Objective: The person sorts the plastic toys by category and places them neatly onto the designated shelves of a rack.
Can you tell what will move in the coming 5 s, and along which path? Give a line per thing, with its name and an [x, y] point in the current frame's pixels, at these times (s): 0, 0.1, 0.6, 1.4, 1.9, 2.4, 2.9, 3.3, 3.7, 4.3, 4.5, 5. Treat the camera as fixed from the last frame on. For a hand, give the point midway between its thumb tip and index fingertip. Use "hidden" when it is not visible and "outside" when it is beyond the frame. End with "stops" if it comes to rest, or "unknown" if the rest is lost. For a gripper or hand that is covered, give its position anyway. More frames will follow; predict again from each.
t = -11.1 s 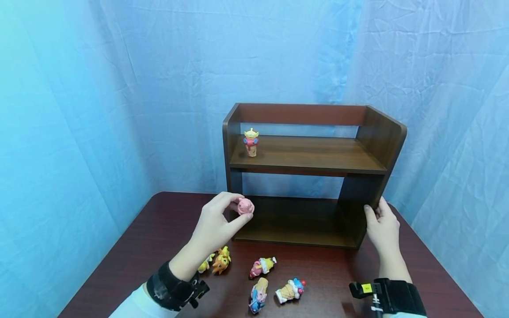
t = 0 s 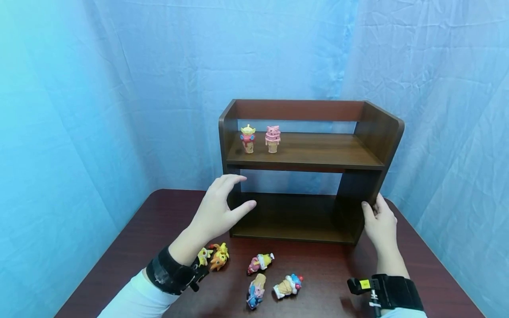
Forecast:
left hand: [252, 190] [252, 193] [248, 209] [252, 233] [255, 243] [257, 250] [259, 256] [261, 257] [261, 257] [263, 257] [263, 258] [264, 265]

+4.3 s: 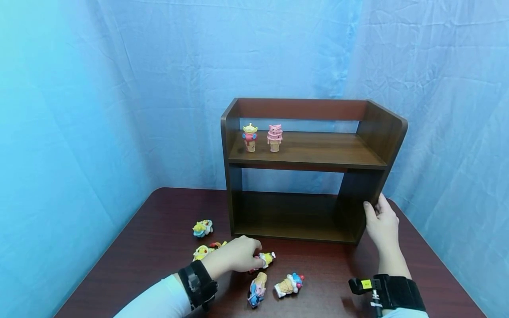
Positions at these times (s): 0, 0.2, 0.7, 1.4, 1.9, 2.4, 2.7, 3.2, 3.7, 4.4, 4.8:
left hand: [264, 256] [264, 257] [265, 264] [262, 264] [260, 270] [260, 267] [261, 264] [265, 259] [266, 260] [266, 260] [268, 253]

